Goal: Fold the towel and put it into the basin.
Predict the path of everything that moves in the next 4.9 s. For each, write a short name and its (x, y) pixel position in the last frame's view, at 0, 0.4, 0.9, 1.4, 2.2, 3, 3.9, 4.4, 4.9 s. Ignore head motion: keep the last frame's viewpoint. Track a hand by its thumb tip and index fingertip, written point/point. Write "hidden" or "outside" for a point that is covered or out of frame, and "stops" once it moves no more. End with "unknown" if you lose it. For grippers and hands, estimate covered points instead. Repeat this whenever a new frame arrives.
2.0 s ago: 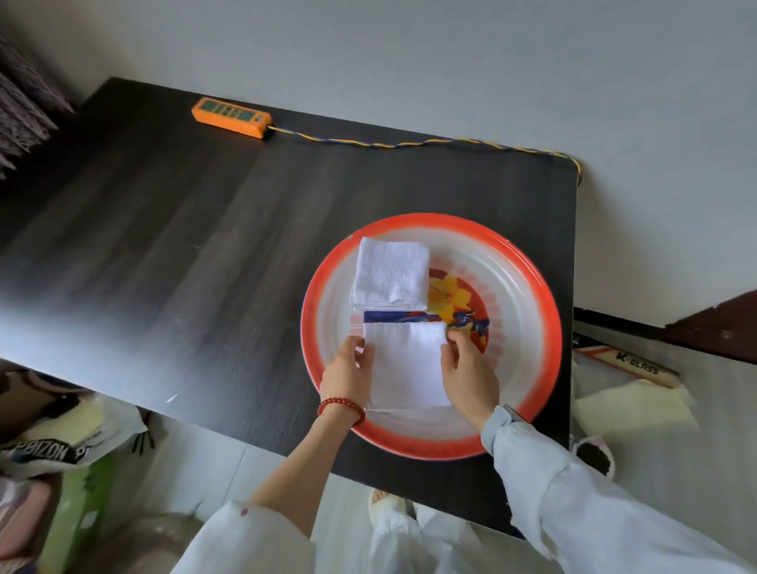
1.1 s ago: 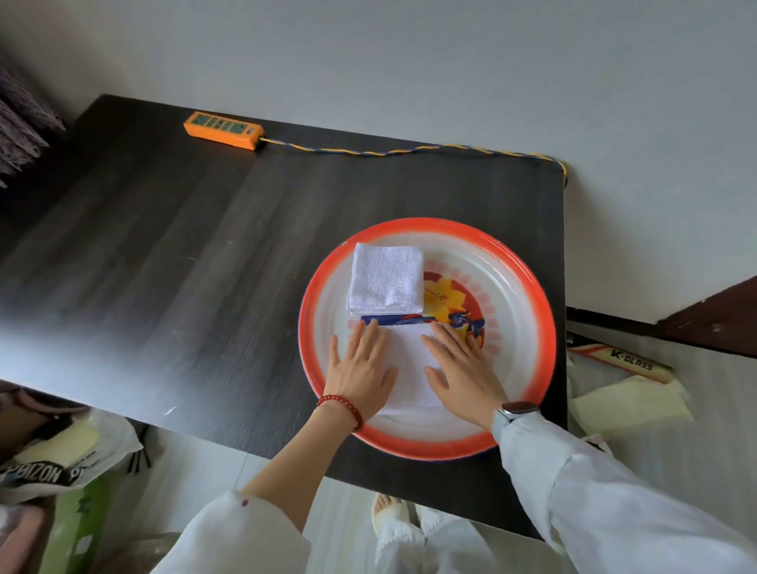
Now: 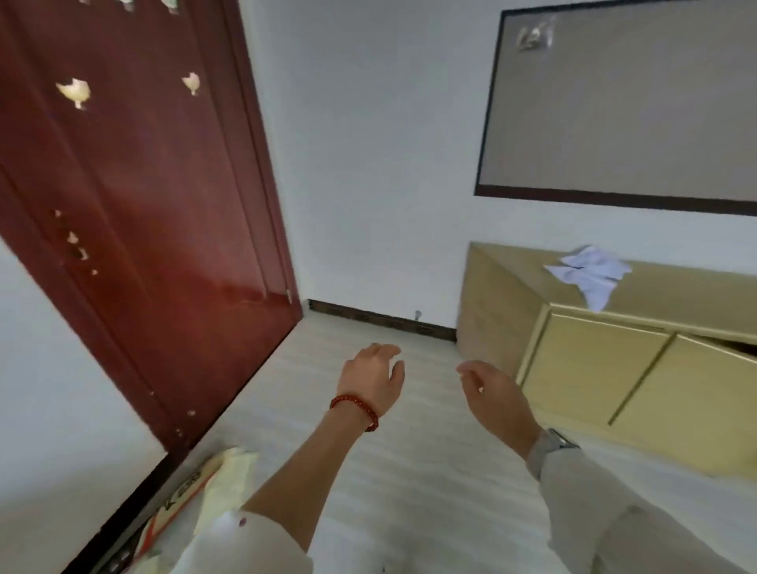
white towel: (588, 284) (588, 284) (588, 284) (593, 281) (628, 248) (755, 230) (747, 300) (735, 311) (731, 313)
left hand: (400, 358)/(398, 344) (581, 302)/(579, 300) (638, 270)/(636, 269) (624, 292)/(611, 286) (638, 229)/(648, 226) (733, 198)/(730, 201) (714, 282)/(713, 284) (696, 282)/(692, 286) (693, 283)/(686, 283)
right hand: (467, 374)/(456, 369) (632, 326)/(619, 322) (683, 288)/(673, 288) (665, 287)/(655, 290) (643, 242)/(640, 238) outside outside outside outside

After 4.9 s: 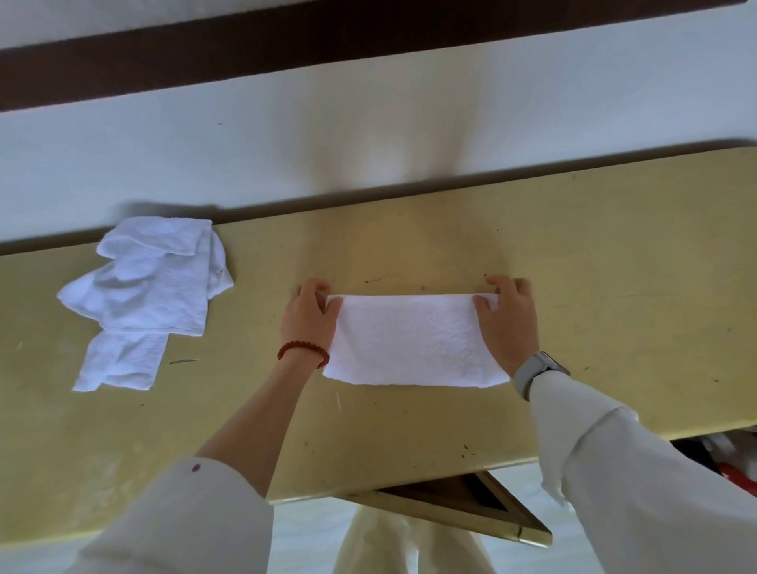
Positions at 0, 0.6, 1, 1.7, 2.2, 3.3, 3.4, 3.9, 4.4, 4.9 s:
white towel: (410, 340) (414, 341) (422, 342) (434, 380) (435, 330) (429, 327) (429, 329) stops
left hand: (333, 295)/(327, 286) (388, 346)/(380, 307) (403, 317)/(404, 283) (406, 341)/(385, 307) (432, 245)/(429, 240) (385, 350)/(387, 353) (384, 355)/(386, 361) (394, 329)/(403, 325) (416, 327)/(405, 282) (415, 308)/(397, 274)
right hand: (482, 296)/(486, 279) (448, 340)/(446, 310) (496, 338)/(507, 329) (474, 309)/(495, 319) (476, 247)/(466, 244) (462, 368)/(458, 369) (461, 369)/(457, 370) (471, 342)/(457, 324) (440, 328)/(449, 299) (445, 303)/(451, 287)

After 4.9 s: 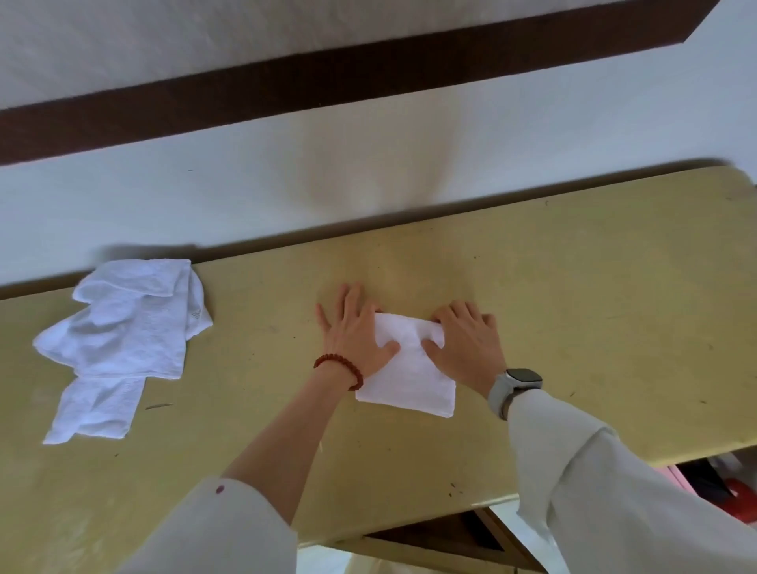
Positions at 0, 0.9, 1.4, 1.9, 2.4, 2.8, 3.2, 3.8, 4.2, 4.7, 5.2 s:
white towel: (407, 365) (219, 412) hidden hidden hidden hidden hidden hidden hidden hidden hidden
left hand: (397, 339)/(378, 304) (141, 387)/(163, 413) unknown
right hand: (425, 332)/(432, 316) (243, 339)/(253, 314) unknown

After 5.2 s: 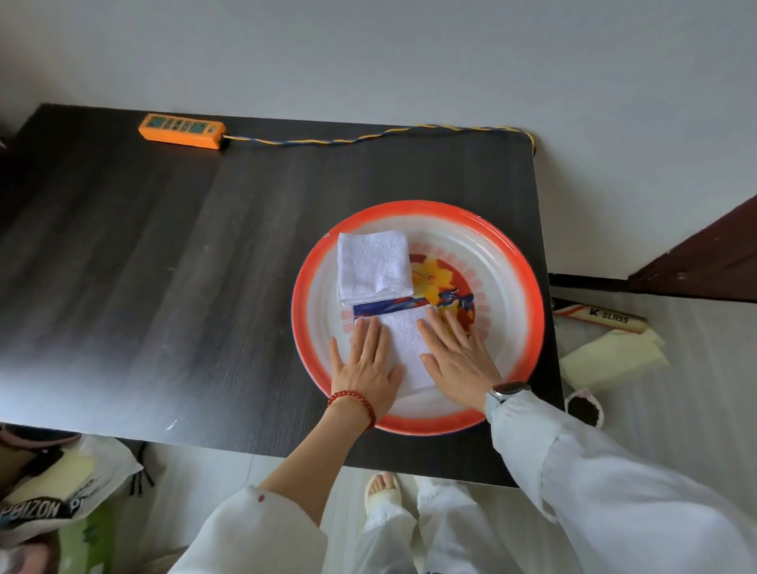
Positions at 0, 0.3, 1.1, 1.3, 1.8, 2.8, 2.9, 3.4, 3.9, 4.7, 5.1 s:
white towel: (405, 349) (417, 375) hidden hidden hidden hidden hidden hidden hidden hidden hidden
left hand: (399, 361)/(382, 320) (453, 304)/(448, 271) unknown
right hand: (422, 350)/(420, 317) (513, 321)/(502, 300) unknown

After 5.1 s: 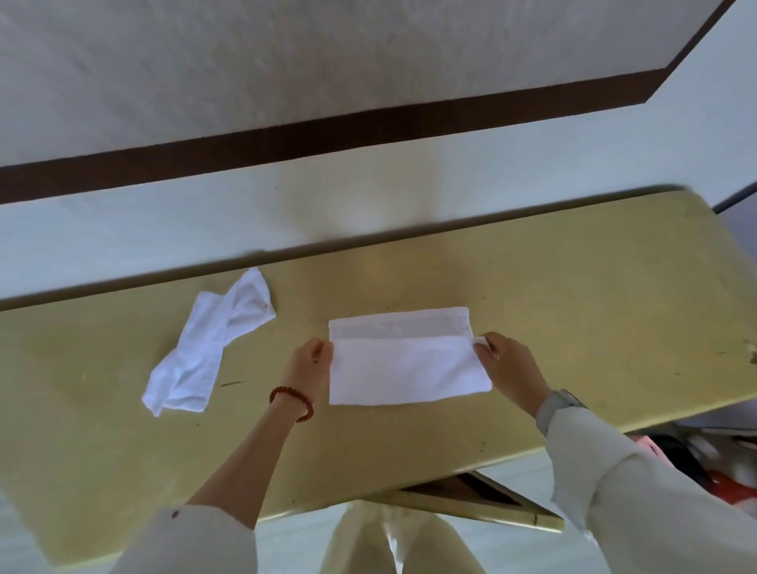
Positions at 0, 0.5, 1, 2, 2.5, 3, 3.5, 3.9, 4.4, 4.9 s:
white towel: (406, 357) (401, 348) (400, 347) (401, 347) (396, 345) (401, 348) (408, 348) (400, 366) (400, 356) (402, 335)
left hand: (327, 346)/(329, 364) (319, 320)/(326, 330) (320, 321)/(325, 322) (326, 323)/(327, 319) (348, 329)/(349, 314) (380, 353)/(372, 319) (376, 339)/(371, 310) (360, 363)/(350, 340) (366, 346)/(353, 302) (381, 279)/(381, 251)
right hand: (479, 343)/(482, 359) (466, 310)/(469, 328) (461, 306)/(460, 314) (468, 306)/(469, 304) (443, 324)/(437, 312) (432, 344)/(428, 319) (462, 348)/(476, 352) (452, 346)/(464, 346) (438, 293)/(431, 292) (428, 268)/(418, 267)

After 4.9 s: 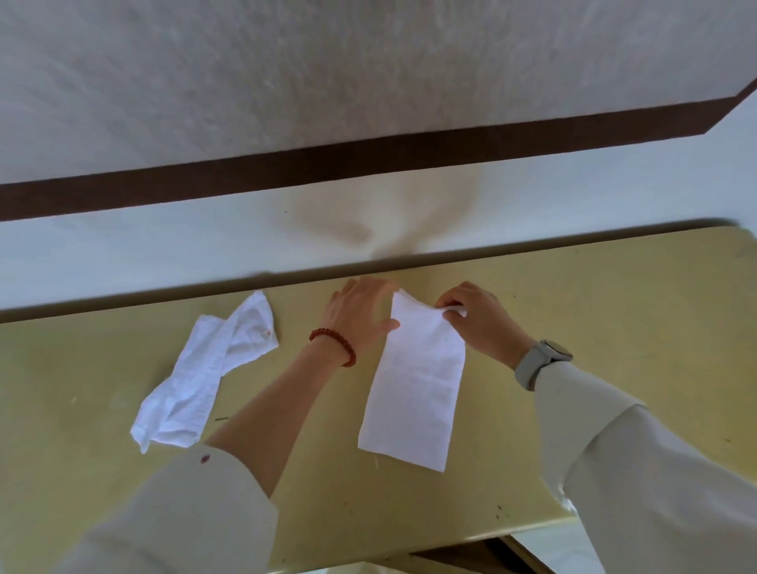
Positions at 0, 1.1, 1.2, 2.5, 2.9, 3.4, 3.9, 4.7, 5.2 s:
white towel: (415, 381) (410, 378) (409, 382) (411, 394) (411, 395) (413, 394) (411, 392) (413, 397) (407, 402)
left hand: (395, 315)/(396, 283) (373, 363)/(375, 363) (375, 384)/(376, 384) (382, 431)/(379, 438) (380, 432)/(379, 438) (386, 430)/(379, 434) (396, 399)/(390, 372) (392, 374)/(381, 341) (382, 378)/(374, 376)
right hand: (447, 305)/(436, 303) (455, 365)/(446, 359) (456, 383)/(448, 379) (460, 429)/(451, 424) (458, 437)/(452, 424) (463, 437)/(450, 419) (425, 390)/(425, 360) (431, 365)/(440, 351) (436, 376)/(441, 372)

